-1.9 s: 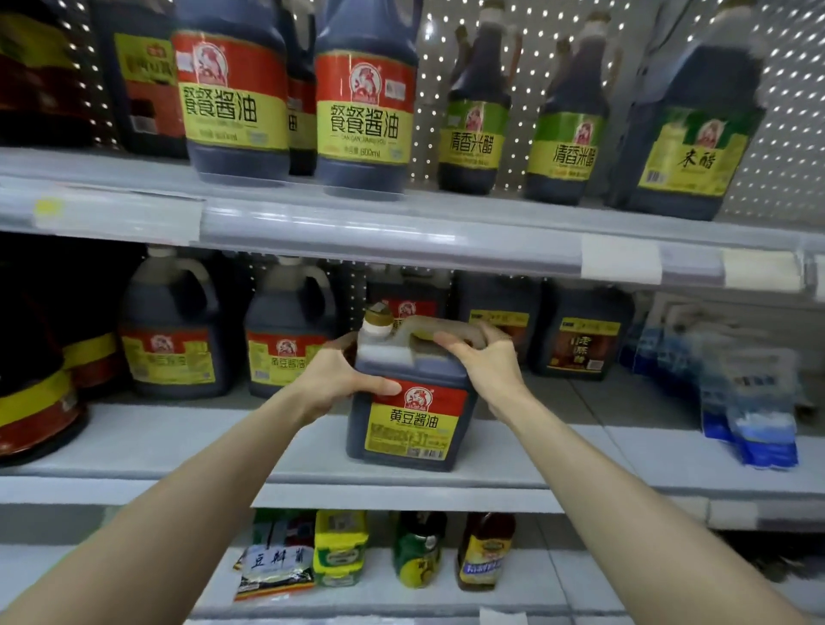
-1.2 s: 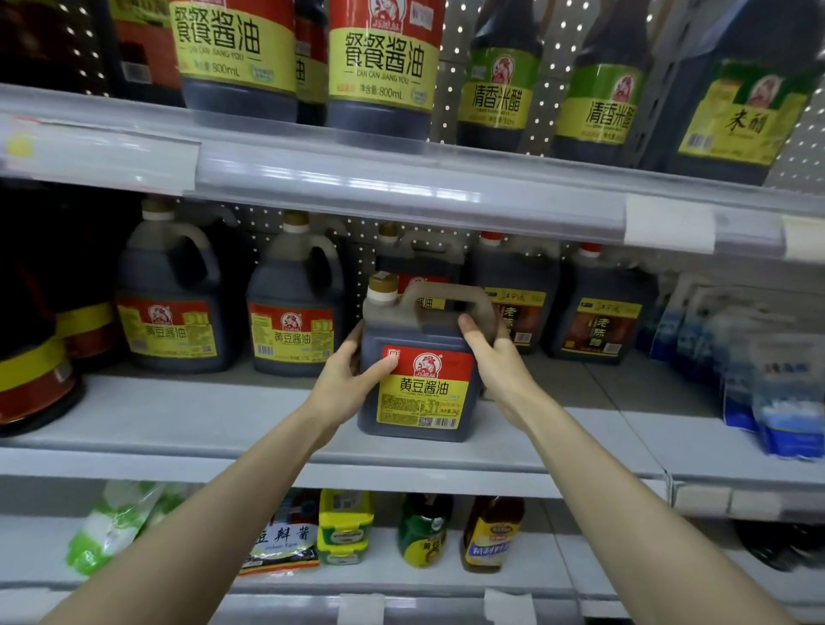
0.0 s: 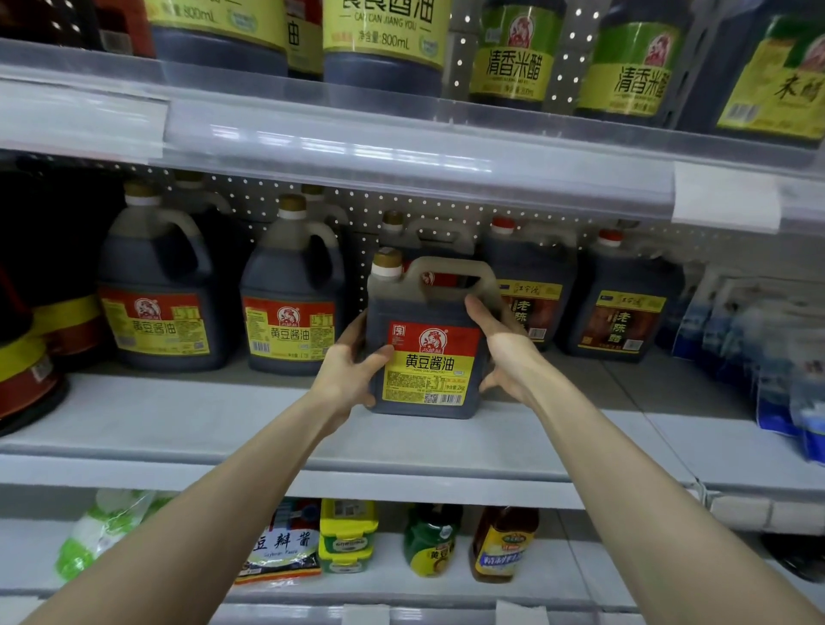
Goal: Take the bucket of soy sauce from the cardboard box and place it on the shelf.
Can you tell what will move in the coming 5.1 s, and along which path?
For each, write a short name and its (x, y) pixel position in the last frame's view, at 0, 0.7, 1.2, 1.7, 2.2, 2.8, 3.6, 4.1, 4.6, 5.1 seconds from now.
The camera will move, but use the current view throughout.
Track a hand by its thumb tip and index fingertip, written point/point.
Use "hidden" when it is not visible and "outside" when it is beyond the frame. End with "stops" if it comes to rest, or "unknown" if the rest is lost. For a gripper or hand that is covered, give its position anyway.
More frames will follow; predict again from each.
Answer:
square soy sauce jug with gold cap: (427, 344) (425, 327) (424, 318) (424, 316) (425, 314) stops
left hand: (389, 346)/(372, 310) (392, 330)/(374, 299) (391, 319)/(373, 289) (392, 316)/(371, 288) (391, 317)/(371, 287) (393, 315)/(372, 285) (394, 315)/(374, 287) (396, 316)/(374, 286) (394, 319)/(374, 298) (414, 378)/(388, 340)
right hand: (465, 294)/(487, 297) (459, 285)/(477, 286) (454, 278)/(470, 277) (454, 276)/(468, 277) (452, 276)/(463, 276) (455, 277)/(464, 276) (455, 277)/(466, 274) (455, 276)/(467, 277) (462, 298)/(484, 286) (476, 360)/(488, 336)

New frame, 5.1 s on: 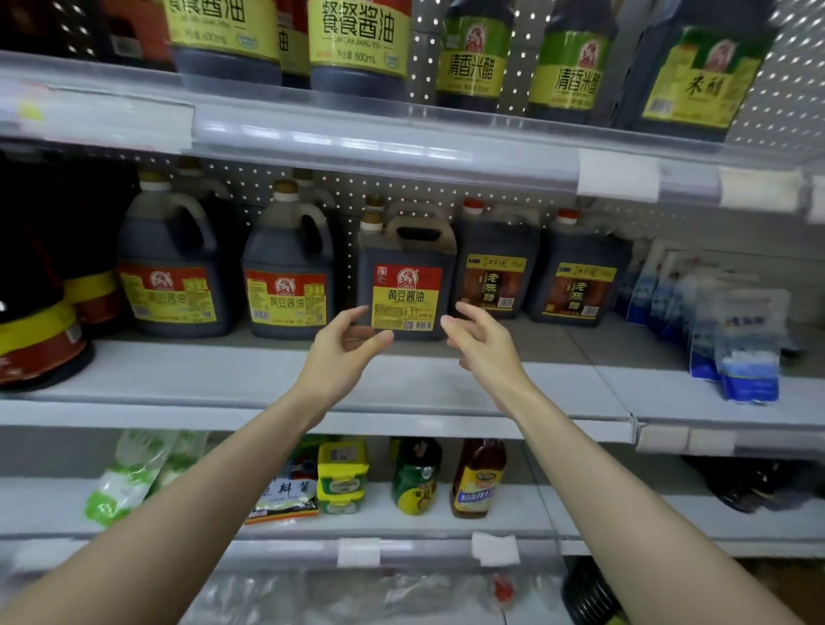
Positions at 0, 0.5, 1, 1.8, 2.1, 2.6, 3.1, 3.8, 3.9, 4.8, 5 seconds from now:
rounded soy sauce jug with gold cap: hidden outside outside outside outside outside outside outside outside (108, 326) (115, 323)
left hand: (390, 328)/(369, 301) (370, 515)/(349, 476) outside outside outside outside outside outside outside (13, 362)/(23, 275) (6, 343)/(48, 270)
right hand: (441, 314)/(454, 298) (438, 484)/(439, 461) outside outside outside outside outside unknown

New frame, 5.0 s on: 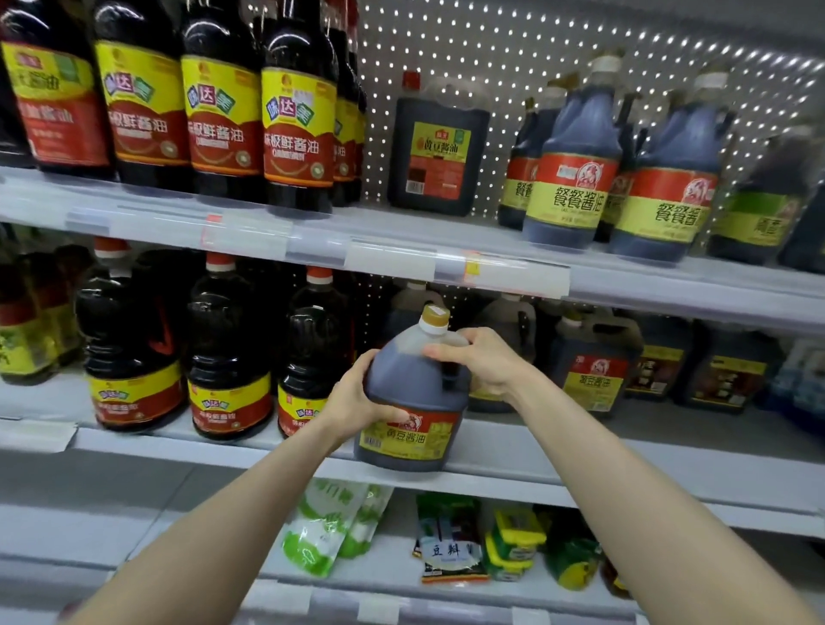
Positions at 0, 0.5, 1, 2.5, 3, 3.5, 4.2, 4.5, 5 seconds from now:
rounded soy sauce jug with gold cap: (414, 397) (406, 392) (408, 390) (409, 383) (410, 383) (409, 382) (409, 382) (408, 380) (406, 386)
left hand: (414, 420)/(388, 357) (402, 406)/(374, 354) (386, 414)/(372, 381) (383, 425)/(368, 383) (383, 424)/(370, 383) (382, 423)/(371, 383) (382, 424)/(370, 384) (380, 424)/(369, 390) (366, 507)/(347, 476)
right hand: (421, 354)/(429, 353) (411, 341)/(423, 334) (426, 397)/(446, 375) (426, 408)/(437, 388) (427, 406)/(440, 388) (427, 407)/(441, 389) (429, 411)/(445, 391) (427, 419)/(441, 399) (425, 497)/(432, 478)

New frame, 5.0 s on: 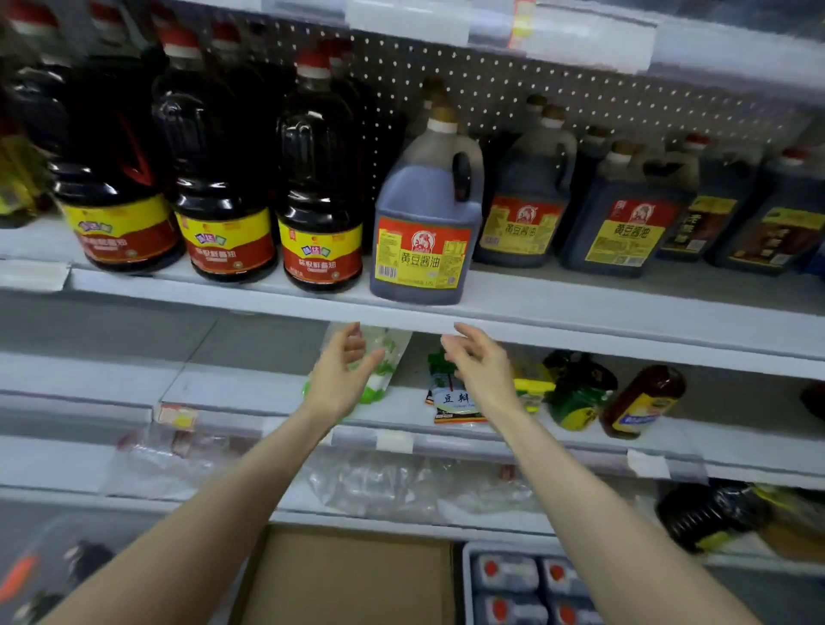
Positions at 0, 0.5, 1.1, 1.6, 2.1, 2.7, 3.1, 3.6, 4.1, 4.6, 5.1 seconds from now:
square soy sauce jug with gold cap: hidden outside outside outside outside (591, 473) (761, 358) (728, 274) (679, 265) (669, 265) (650, 264)
left hand: (382, 348)/(361, 322) (321, 584)/(310, 564) outside outside outside/(318, 624) (558, 507)/(525, 386) (723, 369)/(670, 282) (710, 285)/(662, 234) (663, 270)/(629, 233) (649, 272)/(621, 231) (629, 304)/(601, 261)
right hand: (444, 339)/(451, 325) (379, 566)/(383, 556) outside outside outside/(366, 617) (605, 415)/(616, 388) (810, 270)/(797, 248) (754, 207)/(741, 195) (693, 202)/(686, 181) (723, 222)/(741, 182) (667, 301)/(669, 275)

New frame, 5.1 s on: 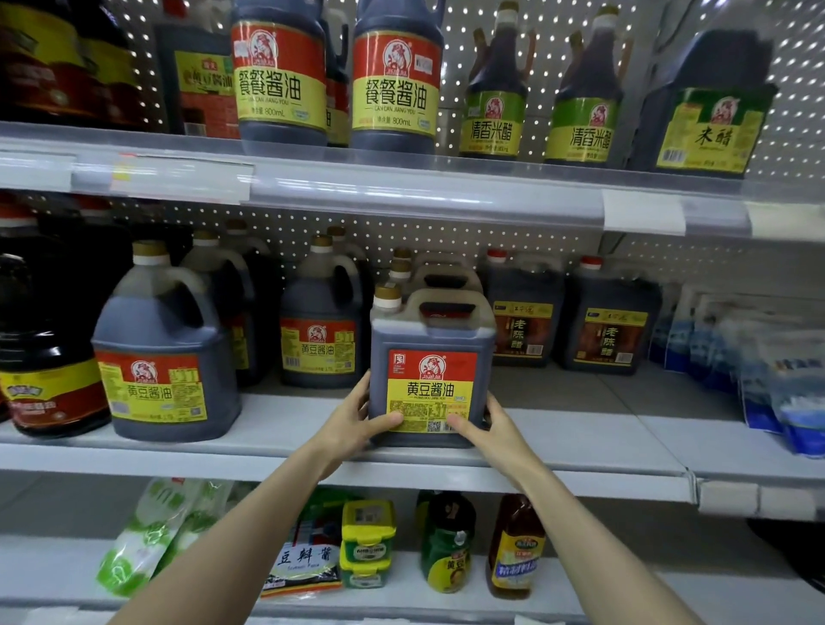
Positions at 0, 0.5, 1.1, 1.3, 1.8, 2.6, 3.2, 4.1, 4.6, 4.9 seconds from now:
left hand: (402, 417)/(385, 371) (406, 408)/(391, 366) (406, 419)/(398, 380) (405, 419)/(397, 381) (405, 417)/(397, 378) (406, 419)/(391, 380) (387, 407)/(358, 374) outside outside outside
right hand: (445, 411)/(462, 381) (451, 411)/(467, 381) (452, 414)/(466, 387) (451, 414)/(466, 387) (452, 414)/(466, 386) (453, 417)/(465, 390) (464, 400)/(486, 374) outside outside outside

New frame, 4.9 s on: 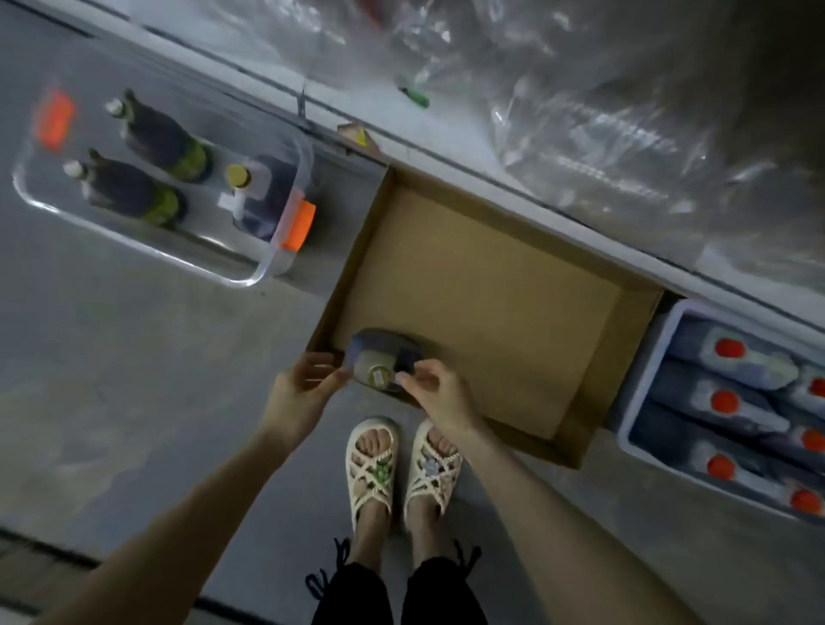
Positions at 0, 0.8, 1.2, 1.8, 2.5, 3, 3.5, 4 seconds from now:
rounded soy sauce jug with gold cap: (383, 361) (384, 363) (483, 378) hidden hidden hidden hidden hidden
left hand: (349, 369)/(342, 365) (327, 364)/(320, 361) (419, 385)/(394, 340) unknown
right hand: (399, 376)/(411, 369) (378, 361)/(393, 388) (504, 346)/(520, 419) unknown

